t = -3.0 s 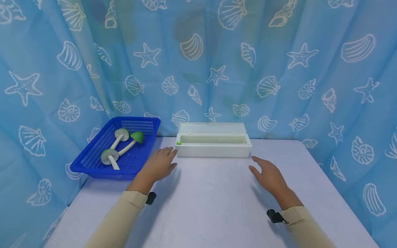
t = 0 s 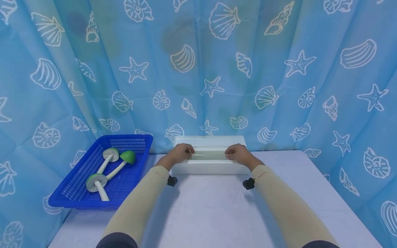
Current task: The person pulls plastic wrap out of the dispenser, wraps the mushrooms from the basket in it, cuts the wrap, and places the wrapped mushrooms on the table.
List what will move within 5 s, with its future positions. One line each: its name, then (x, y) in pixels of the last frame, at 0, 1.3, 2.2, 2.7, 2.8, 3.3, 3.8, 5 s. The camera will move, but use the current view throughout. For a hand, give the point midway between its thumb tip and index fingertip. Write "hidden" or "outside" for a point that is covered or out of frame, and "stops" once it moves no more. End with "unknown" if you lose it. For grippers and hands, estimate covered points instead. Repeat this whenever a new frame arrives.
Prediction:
clear plastic wrap: (210, 154) (210, 153) (210, 151) (210, 150) (210, 149) (210, 146) (210, 144) (211, 136)
left hand: (196, 153) (185, 151) (181, 145) (180, 142) (180, 140) (180, 136) (179, 134) (178, 119)
right hand: (228, 153) (239, 150) (244, 145) (246, 141) (246, 140) (247, 135) (247, 131) (249, 117)

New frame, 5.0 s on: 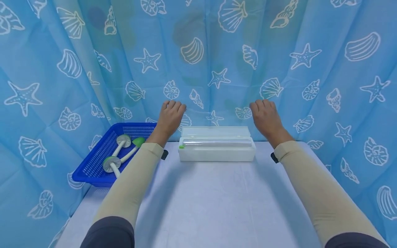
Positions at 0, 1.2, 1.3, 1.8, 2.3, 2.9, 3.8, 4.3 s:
clear plastic wrap: (218, 125) (218, 120) (218, 119) (218, 117) (219, 114) (219, 112) (221, 121) (222, 137)
left hand: (187, 109) (185, 96) (185, 96) (183, 91) (182, 86) (181, 80) (184, 100) (176, 125)
right hand: (254, 108) (258, 93) (259, 92) (261, 86) (262, 79) (265, 72) (270, 93) (272, 124)

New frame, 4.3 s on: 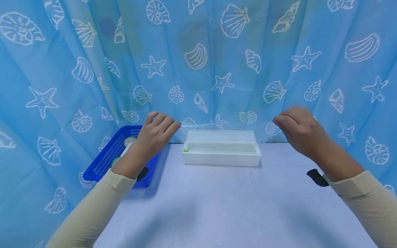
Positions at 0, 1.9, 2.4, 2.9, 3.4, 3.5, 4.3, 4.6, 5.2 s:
clear plastic wrap: (225, 136) (223, 193) (224, 194) (223, 194) (222, 189) stops
left hand: (181, 124) (185, 223) (188, 155) (188, 146) (188, 143) (188, 142) (182, 130) (176, 124) (156, 126)

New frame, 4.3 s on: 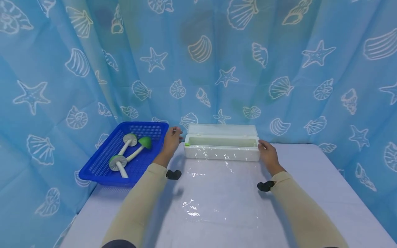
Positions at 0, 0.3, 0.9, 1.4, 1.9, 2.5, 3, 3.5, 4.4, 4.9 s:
green-capped toy mushroom: (140, 148) (140, 148) (140, 148) (140, 148) (140, 148) (142, 146) (144, 147) (144, 141) (153, 129) (169, 133)
left hand: (183, 128) (177, 121) (156, 123) (144, 141) (145, 148) (147, 149) (147, 151) (147, 145) (155, 131) (172, 136)

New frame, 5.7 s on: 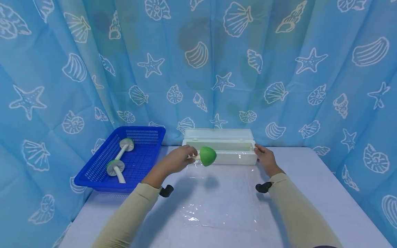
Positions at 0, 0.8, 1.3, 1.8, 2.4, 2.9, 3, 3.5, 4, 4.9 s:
green-capped toy mushroom: (202, 157) (223, 182) (228, 190) (231, 195) (230, 197) stops
left hand: (199, 157) (219, 181) (224, 188) (227, 192) (226, 194) (225, 194) (223, 195) (201, 207) (189, 220) (188, 204)
right hand: (256, 145) (256, 145) (257, 145) (256, 145) (257, 145) (258, 145) (260, 146) (257, 186) (252, 225) (253, 202)

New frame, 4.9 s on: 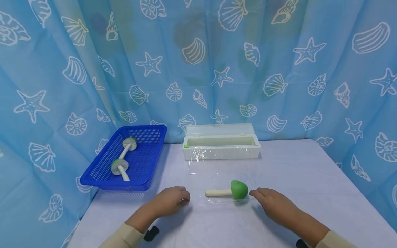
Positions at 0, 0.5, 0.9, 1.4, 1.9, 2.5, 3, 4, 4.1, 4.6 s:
clear plastic wrap: (221, 181) (220, 176) (220, 174) (221, 173) (221, 171) (220, 166) (219, 164) stops
green-capped toy mushroom: (230, 192) (229, 186) (229, 182) (228, 178) (227, 175) (227, 169) (226, 166) stops
left hand: (191, 199) (194, 177) (196, 179) (198, 183) (201, 183) (199, 175) (198, 167) (197, 163) stops
right hand: (256, 195) (248, 175) (249, 175) (248, 175) (244, 177) (245, 169) (246, 164) (249, 157) (250, 157) (246, 160)

